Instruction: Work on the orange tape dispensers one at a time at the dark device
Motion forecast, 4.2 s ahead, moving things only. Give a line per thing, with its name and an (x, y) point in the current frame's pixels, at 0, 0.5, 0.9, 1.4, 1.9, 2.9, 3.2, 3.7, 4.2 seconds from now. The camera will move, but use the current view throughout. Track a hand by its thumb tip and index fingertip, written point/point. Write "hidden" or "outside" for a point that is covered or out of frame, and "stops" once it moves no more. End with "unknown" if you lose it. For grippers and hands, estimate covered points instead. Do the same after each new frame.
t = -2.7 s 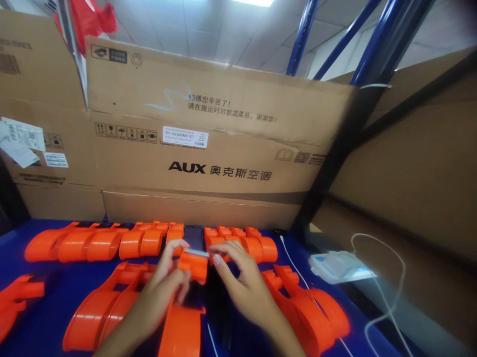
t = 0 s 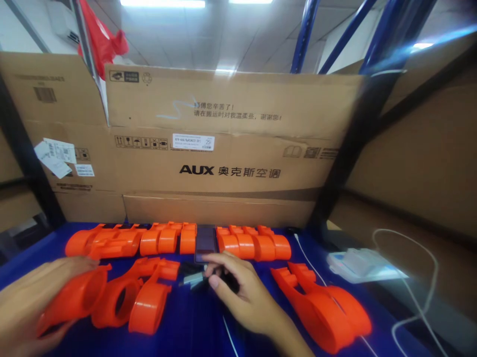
orange tape dispenser: hidden hidden hidden hidden hidden (90, 310) (103, 302) stops
orange tape dispenser: (119, 297) (119, 297) (119, 297) (128, 300) (126, 305) stops
orange tape dispenser: (128, 241) (128, 241) (128, 241) (128, 241) (128, 241) (128, 241) (128, 241) (129, 241) (128, 222)
right hand: (213, 278)/(204, 258) (213, 274)/(204, 263) (213, 272)/(205, 265) (214, 271)/(205, 270) (215, 271)/(208, 275) (215, 272)/(208, 277) (215, 270)/(209, 278) stops

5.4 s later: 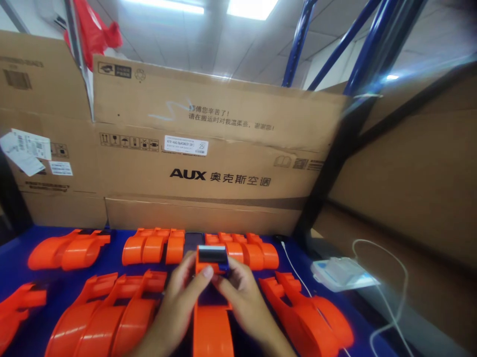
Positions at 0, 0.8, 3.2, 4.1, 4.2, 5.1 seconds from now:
orange tape dispenser: (212, 317) (197, 315) hidden (194, 326) stops
metal cutter blade: (212, 253) (199, 249) hidden (197, 264) (197, 264) (193, 260)
small blue plastic guard: (223, 267) (209, 263) hidden (209, 280) (209, 280) (207, 270)
left hand: (208, 265)/(210, 248) (195, 256)/(194, 251) unknown
right hand: (210, 270)/(205, 256) (209, 269)/(211, 281) (208, 273)/(208, 250) (213, 281)/(206, 259) (213, 280)/(206, 260) (214, 281)/(204, 253)

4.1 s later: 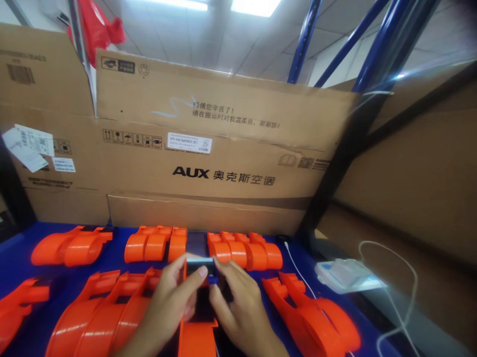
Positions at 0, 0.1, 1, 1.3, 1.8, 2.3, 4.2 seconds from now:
small blue plastic guard: (212, 280) (213, 280) (210, 269) (212, 272) (209, 276) (211, 277) hidden
right hand: (217, 281)/(210, 259) (216, 280)/(209, 260) (217, 282)/(207, 252) (218, 282)/(207, 256) (214, 280)/(209, 261) (214, 280)/(206, 270) (222, 280)/(218, 276)

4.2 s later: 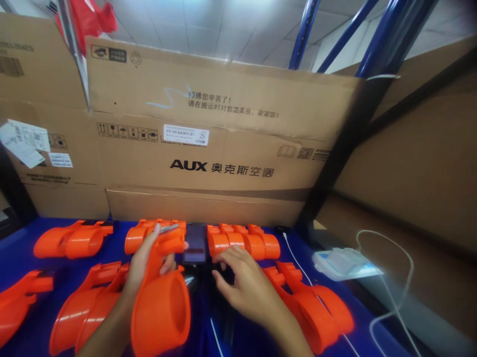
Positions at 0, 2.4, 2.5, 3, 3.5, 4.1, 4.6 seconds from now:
orange tape dispenser: hidden hidden (181, 293) (197, 274) (96, 230) (111, 247) (111, 247)
orange tape dispenser: (86, 240) (86, 240) (86, 240) (86, 240) (87, 241) (89, 241) (87, 229)
right hand: (220, 269)/(216, 265) (208, 276)/(203, 255) (198, 330)/(197, 256) (212, 295)/(212, 239) (226, 253)/(216, 238) (230, 251)/(219, 248) (231, 248)/(221, 248)

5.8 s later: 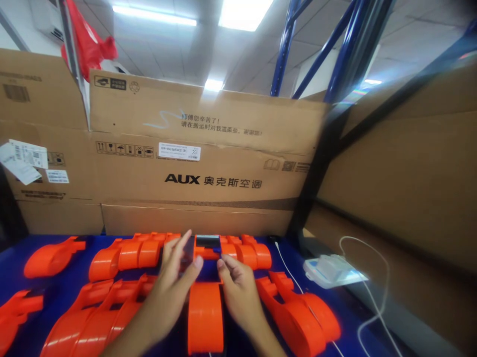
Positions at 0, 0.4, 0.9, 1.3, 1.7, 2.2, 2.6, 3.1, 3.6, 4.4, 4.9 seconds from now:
orange tape dispenser: (205, 307) (204, 309) (194, 309) (186, 309) (177, 310) (192, 319) (187, 316) (200, 316) (188, 321) (187, 321) (191, 326)
metal cutter blade: (207, 241) (202, 246) (196, 246) (191, 246) (186, 246) (196, 259) (194, 256) (193, 259) (194, 260) (189, 257) (192, 263)
small blue plastic guard: (217, 252) (212, 257) (205, 258) (201, 258) (195, 259) (207, 272) (204, 268) (206, 264) (204, 272) (234, 270) hidden
left hand: (195, 258)/(191, 232) (202, 250)/(200, 235) unknown
right hand: (215, 256)/(208, 266) (215, 260)/(209, 275) (210, 260)/(209, 276) (192, 284)/(191, 279) (209, 265)/(206, 252) (209, 278)/(205, 253) (208, 274)/(206, 247) (215, 276)/(204, 257) (209, 279)/(205, 264) (233, 265)/(233, 275) (211, 276)/(204, 255)

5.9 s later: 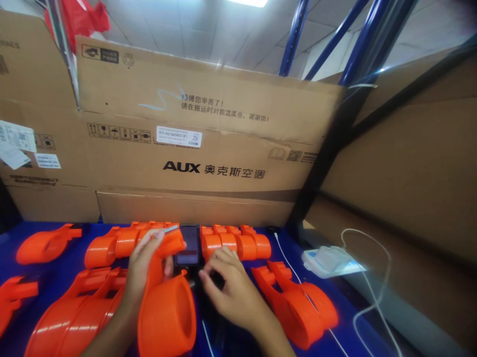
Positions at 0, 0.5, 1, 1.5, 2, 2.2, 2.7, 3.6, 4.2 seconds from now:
orange tape dispenser: (166, 302) (181, 319) (198, 317) (158, 311) (146, 302) (168, 292) (182, 279) (68, 253) (73, 251)
metal cutter blade: (169, 229) (194, 249) (207, 248) (223, 244) (189, 282) hidden hidden (185, 285) (185, 285)
left hand: (164, 230)/(175, 234) (193, 246)/(193, 243) (202, 259)/(201, 254) (176, 240)/(182, 235) (168, 229)/(177, 236) (171, 228)/(175, 226) (183, 311)/(201, 260) (65, 265)/(102, 226) unknown
right hand: (204, 270)/(205, 278) (204, 265)/(203, 248) (218, 249)/(217, 253) (235, 243)/(234, 248) (201, 269)/(197, 266) (196, 313)/(194, 254) (193, 316)/(201, 245) (208, 262)/(203, 250) (212, 260)/(204, 260)

